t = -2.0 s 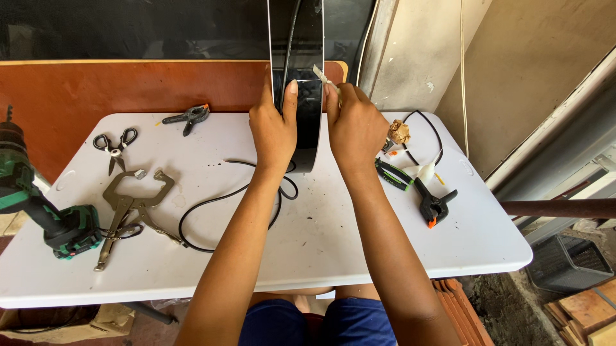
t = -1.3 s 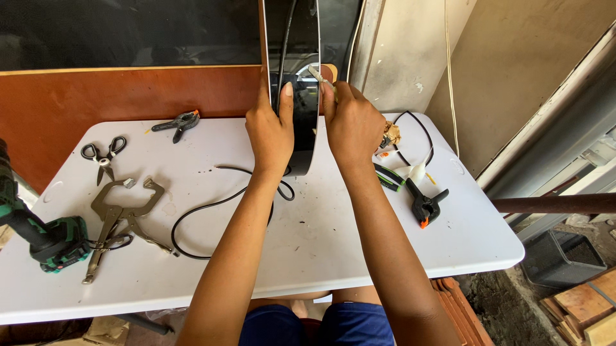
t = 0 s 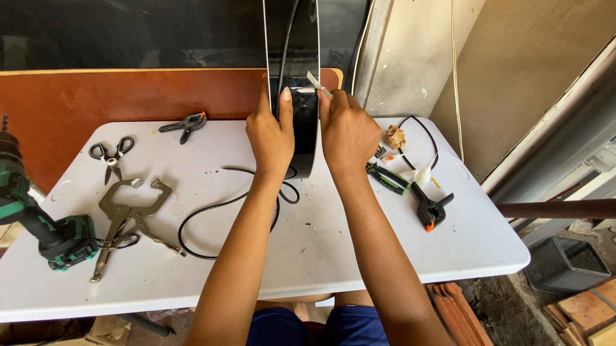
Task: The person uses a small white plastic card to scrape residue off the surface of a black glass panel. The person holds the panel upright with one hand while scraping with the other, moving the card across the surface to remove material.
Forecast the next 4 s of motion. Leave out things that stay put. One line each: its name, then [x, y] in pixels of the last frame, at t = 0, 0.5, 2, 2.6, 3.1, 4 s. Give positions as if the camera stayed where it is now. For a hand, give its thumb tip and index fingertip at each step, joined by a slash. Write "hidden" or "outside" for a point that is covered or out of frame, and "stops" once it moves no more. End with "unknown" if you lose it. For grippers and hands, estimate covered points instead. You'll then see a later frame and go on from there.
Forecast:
small white scraper blade: [321, 87] [321, 89] [322, 90] [322, 109] [320, 121] [321, 120]
right hand: [321, 93]/[334, 100] [320, 94]/[335, 102] [321, 95]/[335, 103] [324, 114]/[337, 128] [320, 126]/[334, 139] [321, 124]/[335, 133]

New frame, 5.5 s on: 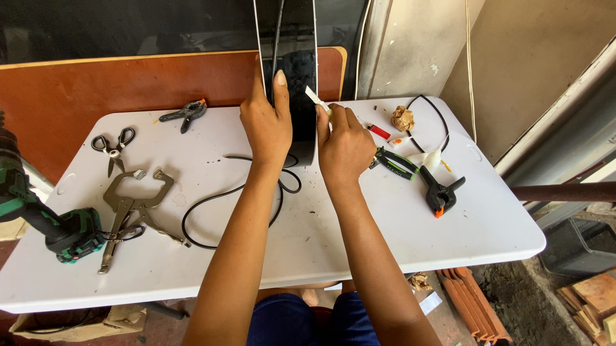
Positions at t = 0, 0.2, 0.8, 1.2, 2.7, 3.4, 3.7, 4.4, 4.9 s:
small white scraper blade: [320, 103] [324, 93] [321, 108] [321, 104] [320, 92] [319, 95] [319, 98] [320, 98] [320, 82]
right hand: [321, 107]/[333, 115] [326, 99]/[337, 117] [325, 111]/[332, 113] [324, 108]/[335, 113] [322, 97]/[333, 105] [321, 99]/[332, 112] [321, 103]/[331, 107] [321, 103]/[332, 104] [322, 88]/[335, 101]

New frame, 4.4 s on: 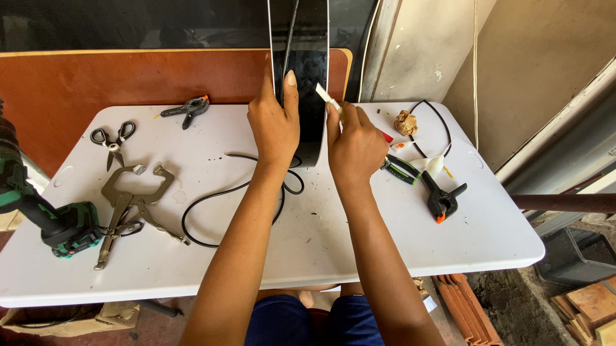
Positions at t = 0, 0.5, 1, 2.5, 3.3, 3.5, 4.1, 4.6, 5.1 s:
small white scraper blade: [330, 100] [332, 84] [330, 80] [329, 101] [328, 106] [327, 106] [352, 126] [329, 144] [328, 145]
left hand: [289, 77]/[272, 55] [289, 76]/[274, 56] [289, 77]/[270, 55] [293, 77]/[277, 56] [292, 77]/[277, 56] [290, 77]/[276, 57] [292, 78]/[276, 57] [286, 89]/[264, 67] [298, 127]/[265, 94]
right hand: [332, 105]/[343, 106] [333, 90]/[345, 103] [332, 85]/[345, 103] [333, 106]/[342, 110] [331, 110]/[341, 121] [330, 111]/[340, 117] [349, 128]/[340, 134] [310, 145]/[313, 141] [312, 144]/[314, 138]

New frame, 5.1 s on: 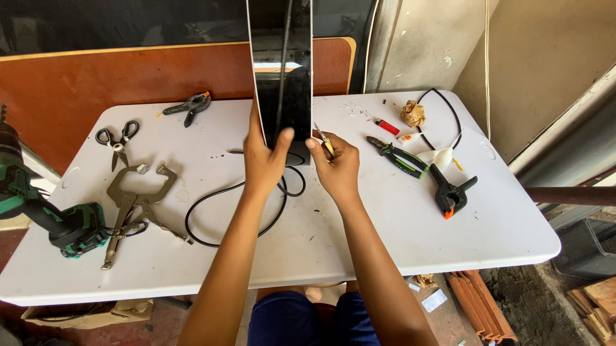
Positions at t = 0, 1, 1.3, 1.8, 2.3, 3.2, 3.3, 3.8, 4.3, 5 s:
black glossy panel with cord: [283, 81] [299, 93] [298, 89] [294, 87] [292, 85] [287, 86] stops
small white scraper blade: [325, 141] [351, 141] [345, 125] [336, 127] [327, 122] [328, 122] [328, 127] [321, 135] [319, 120] [320, 130]
left hand: [290, 125]/[255, 91] [293, 116]/[269, 92] [293, 101]/[269, 78] [302, 92]/[278, 66] [298, 88]/[273, 66] [292, 79]/[264, 53] [292, 80]/[262, 52] [282, 77]/[266, 57] [278, 77]/[270, 63] [278, 76]/[263, 55]
right hand: [309, 140]/[311, 134] [334, 134]/[328, 120] [330, 120]/[325, 101] [320, 129]/[321, 101] [321, 122]/[315, 101] [318, 121]/[311, 100] [322, 128]/[315, 106] [322, 136]/[327, 137] [321, 124]/[330, 127] [322, 132]/[331, 137]

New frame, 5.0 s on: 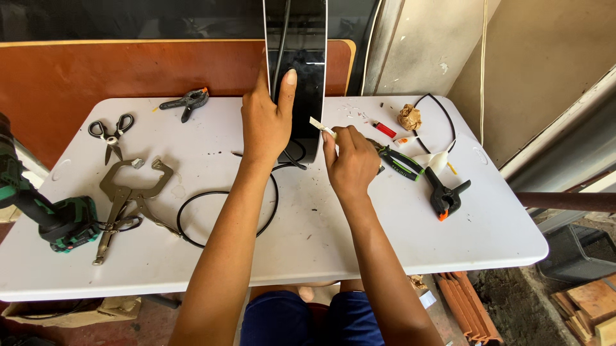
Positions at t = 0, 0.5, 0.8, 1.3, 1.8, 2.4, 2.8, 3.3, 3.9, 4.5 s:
black glossy panel with cord: [296, 80] [297, 77] [296, 77] [300, 58] [295, 58] [294, 61] [293, 61] [294, 65] [292, 63] [291, 60]
small white scraper blade: [325, 130] [325, 127] [324, 127] [331, 121] [324, 93] [330, 84] [328, 82] [326, 83] [324, 76] [325, 63]
left hand: [289, 74]/[274, 53] [289, 82]/[266, 52] [298, 141]/[264, 104] [280, 141]/[278, 122] [278, 108]/[269, 87] [276, 105]/[266, 84] [273, 107]/[266, 86] stops
right hand: [328, 131]/[336, 137] [327, 128]/[334, 132] [324, 127]/[330, 131] [331, 123]/[327, 124] [326, 99]/[332, 112] [327, 88]/[340, 101] [327, 87]/[343, 103] [323, 89]/[341, 105] [322, 84]/[340, 96] [324, 68]/[340, 88]

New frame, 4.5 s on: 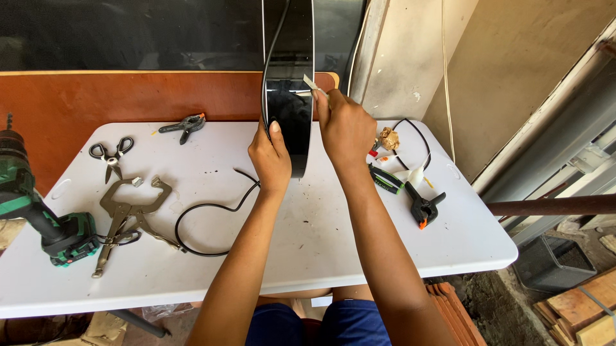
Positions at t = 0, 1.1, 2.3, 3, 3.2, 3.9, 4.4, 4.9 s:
small white scraper blade: [317, 89] [313, 123] [314, 128] [318, 116] [316, 117] [317, 106] [314, 97] [317, 105]
right hand: [316, 94]/[329, 109] [312, 127]/[325, 136] [313, 131]/[324, 138] [316, 120]/[329, 133] [314, 122]/[328, 134] [315, 110]/[329, 123] [314, 101]/[329, 117] [316, 108]/[329, 124]

